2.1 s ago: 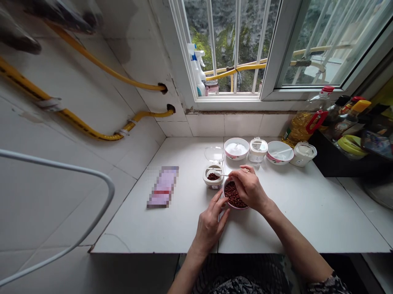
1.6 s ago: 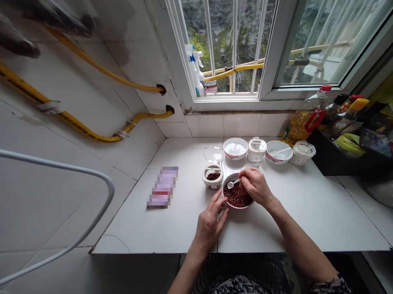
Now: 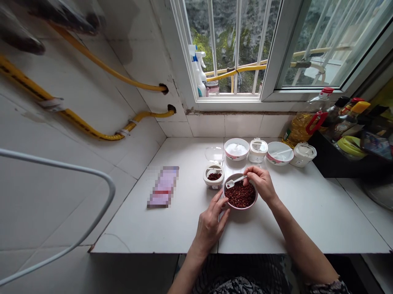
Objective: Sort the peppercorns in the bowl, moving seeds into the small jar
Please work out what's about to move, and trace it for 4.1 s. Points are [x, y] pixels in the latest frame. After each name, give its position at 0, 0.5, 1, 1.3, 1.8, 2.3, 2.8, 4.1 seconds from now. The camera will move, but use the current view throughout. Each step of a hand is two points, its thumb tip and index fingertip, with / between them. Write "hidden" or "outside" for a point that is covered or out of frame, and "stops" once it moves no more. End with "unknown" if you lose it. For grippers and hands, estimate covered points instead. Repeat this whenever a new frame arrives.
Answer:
small white plastic spoon: [236, 180] [225, 173] [236, 183] [236, 183] [237, 184] [236, 185] [226, 172] [235, 185]
right hand: [247, 173]/[244, 176] [237, 174]/[231, 177] [242, 179]/[238, 183] [245, 176]/[241, 181] [246, 177]/[242, 181] [246, 177]/[242, 181] [236, 174]/[230, 176] [244, 178]/[241, 181]

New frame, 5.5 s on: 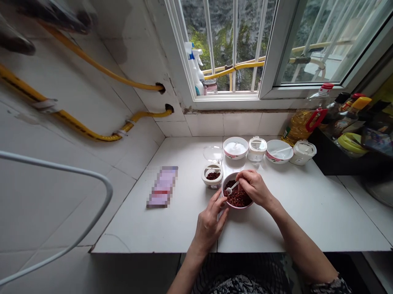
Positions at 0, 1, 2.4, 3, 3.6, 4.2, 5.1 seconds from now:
small white plastic spoon: [234, 186] [236, 185] [236, 184] [231, 171] [238, 183] [235, 187] [224, 172]
right hand: [241, 178]/[236, 183] [244, 176]/[241, 180] [244, 176]/[241, 180] [242, 169]/[239, 170] [246, 175]/[242, 180] [243, 178]/[240, 182] [237, 173]/[231, 175]

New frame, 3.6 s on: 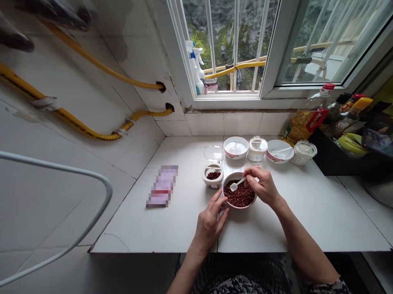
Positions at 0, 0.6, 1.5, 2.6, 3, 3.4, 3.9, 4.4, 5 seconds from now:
small white plastic spoon: [239, 183] [235, 187] [225, 171] [236, 184] [236, 183] [232, 169] [237, 179] [235, 187] [236, 182]
right hand: [247, 175]/[243, 180] [243, 178]/[241, 182] [238, 173]/[231, 175] [244, 176]/[240, 181] [245, 175]/[242, 179] [242, 168]/[239, 169] [247, 172]/[242, 175] [244, 178]/[241, 183] [244, 173]/[242, 175]

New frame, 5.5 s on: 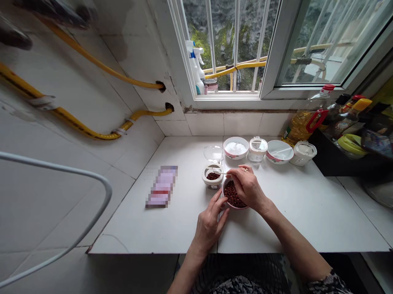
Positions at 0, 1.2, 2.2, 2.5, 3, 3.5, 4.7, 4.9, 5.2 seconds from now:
small white plastic spoon: [222, 174] [234, 188] [236, 190] [236, 190] [237, 191] [238, 188] stops
right hand: [233, 174]/[226, 177] [241, 180]/[239, 184] [243, 181]/[240, 185] [243, 181]/[240, 187] [243, 182]/[241, 188] [246, 179]/[243, 182] stops

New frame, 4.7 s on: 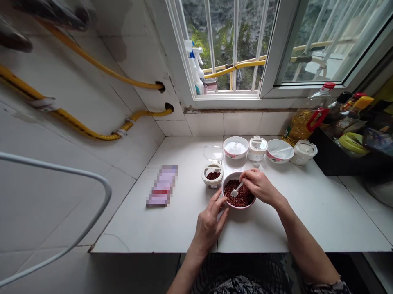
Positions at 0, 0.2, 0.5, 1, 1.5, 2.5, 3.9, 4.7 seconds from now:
small white plastic spoon: [238, 188] [239, 186] [239, 187] [233, 174] [229, 172] [240, 185] stops
right hand: [243, 178]/[242, 185] [244, 177]/[243, 183] [245, 177]/[244, 182] [241, 167]/[239, 170] [240, 171]/[233, 173] [247, 174]/[244, 177] [244, 177]/[241, 183] [245, 175]/[242, 182]

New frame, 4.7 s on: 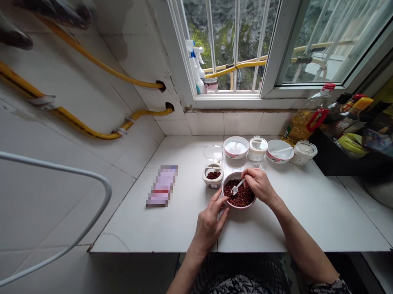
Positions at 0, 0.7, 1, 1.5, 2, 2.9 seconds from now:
small white plastic spoon: [238, 185] [240, 183] [236, 187] [235, 189] [237, 186] [232, 170]
right hand: [245, 175]/[242, 181] [248, 175]/[244, 178] [243, 177]/[240, 183] [243, 179]/[240, 185] [245, 176]/[242, 179] [244, 168]/[237, 170]

